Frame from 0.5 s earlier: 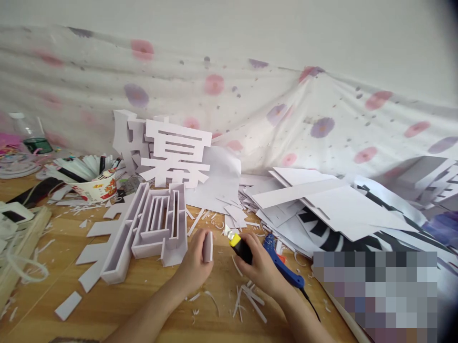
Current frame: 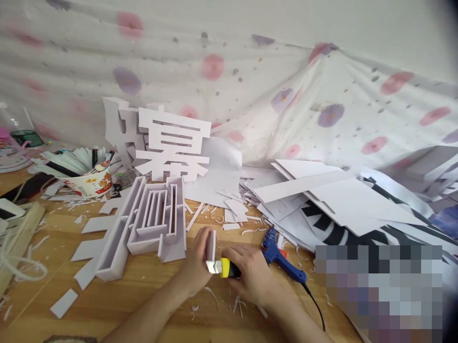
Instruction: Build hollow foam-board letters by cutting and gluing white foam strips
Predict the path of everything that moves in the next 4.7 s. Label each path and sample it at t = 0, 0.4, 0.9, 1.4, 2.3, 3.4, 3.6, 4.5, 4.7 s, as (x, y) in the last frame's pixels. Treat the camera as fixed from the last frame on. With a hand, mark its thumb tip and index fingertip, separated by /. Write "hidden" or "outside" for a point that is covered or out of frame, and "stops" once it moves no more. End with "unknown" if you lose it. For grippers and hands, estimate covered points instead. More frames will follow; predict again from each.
small white foam rectangle: (211, 246) (211, 246) (211, 247) (212, 250) (214, 253) (217, 259) (217, 260) (215, 246) (215, 249)
black and yellow utility knife: (229, 269) (229, 267) (230, 268) (231, 270) (232, 264) (234, 257) (235, 255) (228, 241) (227, 236)
left hand: (218, 258)/(218, 238) (216, 258)/(217, 240) (215, 257)/(218, 236) (217, 257)/(215, 247) (214, 256)/(217, 251) (216, 259)/(219, 259) (217, 260)/(221, 258) (207, 258)/(213, 229) (201, 261)/(213, 231)
right hand: (233, 275)/(225, 268) (232, 274)/(225, 268) (234, 273)/(226, 267) (236, 273)/(229, 268) (237, 267)/(231, 265) (240, 263)/(233, 257) (239, 260)/(234, 256) (234, 249)/(229, 235) (231, 244)/(223, 231)

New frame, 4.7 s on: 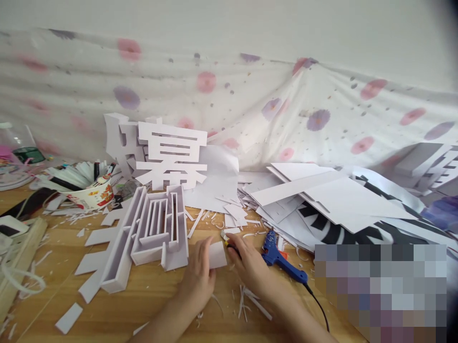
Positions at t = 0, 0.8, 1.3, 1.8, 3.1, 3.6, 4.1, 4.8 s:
small white foam rectangle: (217, 254) (179, 255) (174, 258) (173, 263) (175, 265) (181, 262) (186, 264) (199, 218)
black and yellow utility knife: (228, 241) (247, 261) stops
blue hot glue gun: (278, 256) (278, 256) (278, 256) (278, 256) (278, 256) (272, 249) (272, 252) (259, 213)
left hand: (204, 267)/(214, 237) (163, 240)/(170, 238) (155, 252)/(172, 248) (159, 251)/(174, 252) (170, 259)/(171, 263) (183, 260)/(182, 259) (190, 256)/(184, 263) (198, 218)/(194, 217)
right hand: (232, 249)/(224, 236) (193, 250)/(192, 250) (187, 249)/(182, 250) (187, 256)/(182, 258) (186, 261)/(181, 264) (268, 252)/(269, 243) (277, 260)/(278, 254) (253, 223)/(250, 221)

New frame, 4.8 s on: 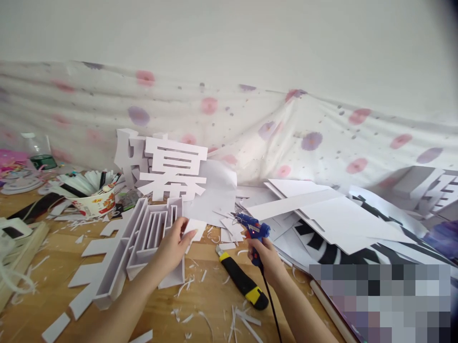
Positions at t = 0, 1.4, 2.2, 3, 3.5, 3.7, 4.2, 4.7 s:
blue hot glue gun: (254, 229) (234, 247) (237, 243) (241, 241) (241, 246) stops
right hand: (247, 238)/(245, 236) (228, 253)/(229, 266) (231, 248)/(234, 266) (234, 244)/(237, 261) (238, 253)/(236, 269) (237, 253)/(240, 272) (238, 254)/(242, 276) (239, 252)/(244, 274)

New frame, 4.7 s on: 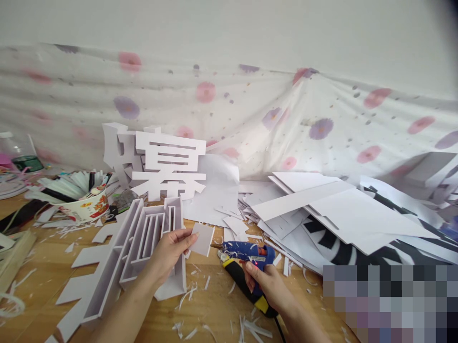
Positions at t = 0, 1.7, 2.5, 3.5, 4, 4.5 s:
small white foam rectangle: (203, 238) (201, 228) (203, 231) stops
right hand: (245, 261)/(252, 284) (247, 259)/(243, 267) (246, 257)/(246, 268) (240, 265)/(241, 275) (236, 268)/(236, 274) unknown

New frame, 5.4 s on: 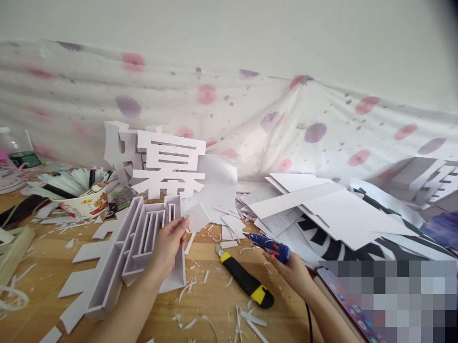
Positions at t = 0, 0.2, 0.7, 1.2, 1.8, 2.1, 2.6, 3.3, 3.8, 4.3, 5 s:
small white foam rectangle: (196, 217) (200, 222) (199, 241) (190, 283) (167, 285) (166, 284) (164, 285) (164, 287) stops
blue hot glue gun: (272, 248) (277, 256) (274, 259) (276, 269) stops
left hand: (192, 219)/(191, 221) (194, 221)/(192, 219) (194, 234)/(197, 233) (201, 274)/(202, 278) (162, 252)/(166, 234) (161, 255)/(171, 239) (158, 262)/(173, 244) stops
right hand: (264, 254)/(265, 254) (269, 260)/(270, 260) (271, 265)/(281, 246) (203, 279)/(193, 248) (182, 273)/(177, 275) (179, 273)/(173, 274) (177, 275)/(172, 278) (176, 279)/(169, 283) (177, 281)/(173, 287) (177, 282)/(173, 288) (176, 283)/(172, 282)

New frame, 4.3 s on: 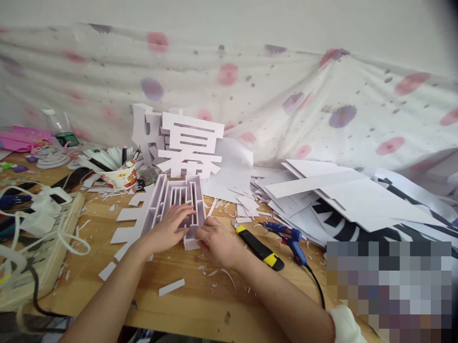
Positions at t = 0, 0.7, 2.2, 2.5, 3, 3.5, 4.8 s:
left hand: (187, 226)/(196, 215) (186, 226)/(197, 215) (189, 248)/(182, 250) (189, 248)/(183, 251) (189, 247)/(183, 252) (188, 248)/(182, 253) (191, 247)/(181, 256)
right hand: (202, 241)/(198, 245) (201, 242)/(197, 240) (217, 247)/(213, 249) (210, 243)/(205, 232) (212, 241)/(212, 246) (223, 231)/(227, 238) (228, 233)/(226, 239)

